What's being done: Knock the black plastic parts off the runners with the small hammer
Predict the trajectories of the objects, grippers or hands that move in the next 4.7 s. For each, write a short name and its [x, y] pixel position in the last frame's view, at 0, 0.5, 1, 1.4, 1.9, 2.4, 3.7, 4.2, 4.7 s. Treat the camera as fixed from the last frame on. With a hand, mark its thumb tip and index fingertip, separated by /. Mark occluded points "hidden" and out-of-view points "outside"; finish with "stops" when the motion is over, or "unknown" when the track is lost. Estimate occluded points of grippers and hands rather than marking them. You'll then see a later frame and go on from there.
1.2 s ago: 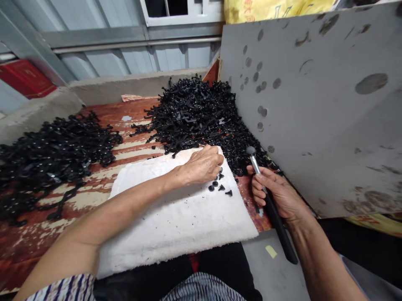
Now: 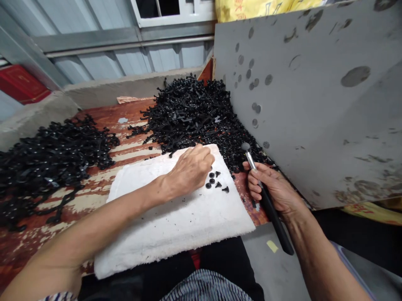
small hammer with yellow tip and black handle: [264, 192] [262, 195] [259, 190] [261, 191] [271, 194] [277, 195] [260, 202] [258, 196] [258, 195]
black plastic scissor linkage: hidden hidden hidden [175, 137] [237, 153] [250, 154] [174, 175] stops
left hand: [206, 165]/[206, 169] [185, 167]/[185, 171] [180, 145]/[183, 145] [174, 132]/[174, 127] [240, 151]/[238, 140] [248, 161]/[248, 155] [179, 165]/[175, 171] [186, 162]/[179, 169] [187, 163]/[179, 170]
right hand: [248, 170]/[245, 166] [247, 173]/[244, 168] [246, 171]/[242, 168] [248, 171]/[243, 168] [257, 169]/[252, 167] [262, 168]/[261, 166] [244, 175]/[239, 173] [242, 174]/[241, 171] [242, 174]/[242, 170]

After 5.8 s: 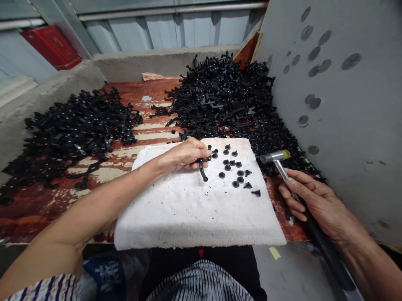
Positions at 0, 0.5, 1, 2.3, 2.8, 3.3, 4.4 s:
small hammer with yellow tip and black handle: [301, 207] [298, 205] [298, 205] [250, 168] [256, 160] [254, 172] [280, 227]
black plastic scissor linkage: [202, 162] [202, 163] [202, 163] [200, 164] [199, 163] [206, 179] [207, 172]
left hand: [210, 153]/[205, 160] [212, 153]/[206, 160] [211, 153]/[206, 159] [209, 158]/[206, 161] [208, 159]/[204, 162] [216, 173]/[209, 181] [213, 172]/[209, 172]
right hand: [282, 178]/[277, 173] [283, 178]/[278, 173] [283, 177]/[278, 173] [242, 165]/[227, 147] [249, 162]/[232, 140] [228, 160]/[225, 159] [259, 197]/[257, 202]

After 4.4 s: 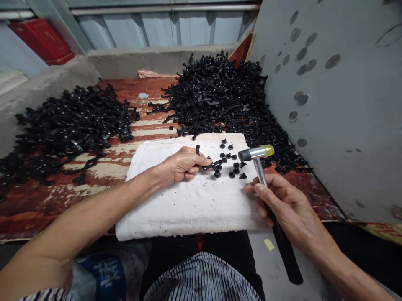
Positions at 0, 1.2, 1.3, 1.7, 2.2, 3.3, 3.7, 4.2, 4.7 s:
small hammer with yellow tip and black handle: [272, 209] [270, 181] [262, 180] [256, 179] [254, 181] [280, 220] [280, 220] [310, 207] [280, 195]
black plastic scissor linkage: [205, 164] [207, 164] [206, 164] [205, 166] [206, 165] [226, 191] stops
left hand: [210, 164]/[207, 163] [211, 165]/[206, 161] [211, 164]/[206, 160] [212, 165]/[205, 160] [212, 163]/[205, 160] [234, 180]/[223, 191] [233, 181]/[222, 191] [232, 180]/[221, 190] [231, 181]/[219, 187]
right hand: [253, 183]/[251, 189] [263, 179]/[249, 152] [257, 181]/[238, 156] [257, 184]/[238, 160] [253, 185]/[235, 165] [267, 187]/[259, 172] [268, 188]/[258, 172] [289, 196]/[287, 162] [274, 199]/[263, 169]

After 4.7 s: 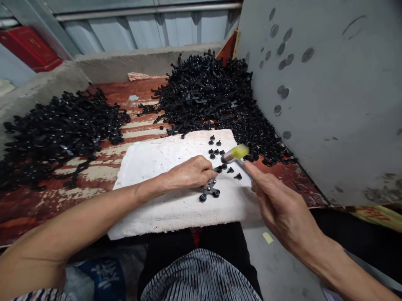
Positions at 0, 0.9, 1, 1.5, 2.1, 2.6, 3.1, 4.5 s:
small hammer with yellow tip and black handle: [261, 184] [257, 203] [262, 202] [261, 213] [262, 213] [262, 213] [278, 186] [264, 181]
black plastic scissor linkage: [210, 185] [214, 182] [219, 176] [213, 177] [217, 174] stops
left hand: [217, 174]/[206, 180] [217, 178]/[211, 166] [208, 168]/[202, 166] [219, 171]/[210, 179] [226, 169]/[214, 179] [226, 170]/[214, 179] [223, 169]/[214, 178] [223, 171]/[213, 177]
right hand: [257, 188]/[243, 160] [236, 179]/[243, 185] [243, 175]/[249, 180] [247, 179]/[240, 187] [250, 179]/[245, 188] [250, 179]/[244, 189] [269, 178]/[261, 149] [261, 183]/[248, 157]

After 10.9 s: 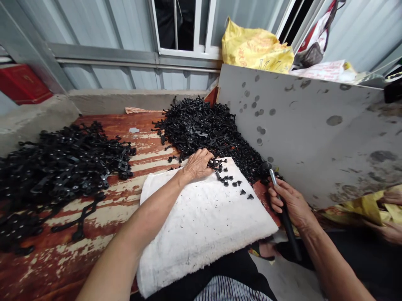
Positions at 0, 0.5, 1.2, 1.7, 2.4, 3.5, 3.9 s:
small hammer with yellow tip and black handle: [281, 207] [287, 206] [289, 200] [289, 199] [293, 208] [285, 241] [277, 242]
black plastic scissor linkage: [215, 165] [214, 167] [199, 150] [191, 154] [209, 168] [249, 213] [243, 207]
left hand: [213, 167]/[213, 160] [208, 168]/[214, 164] [202, 146]/[199, 150] [183, 146]/[180, 146] [215, 173]/[213, 173] [249, 202]/[235, 204] [246, 199]/[240, 209]
right hand: [272, 184]/[271, 182] [279, 184]/[274, 181] [285, 184]/[275, 179] [284, 187]/[276, 183] [283, 185]/[276, 180] [273, 219]/[271, 225] [264, 218]/[259, 226]

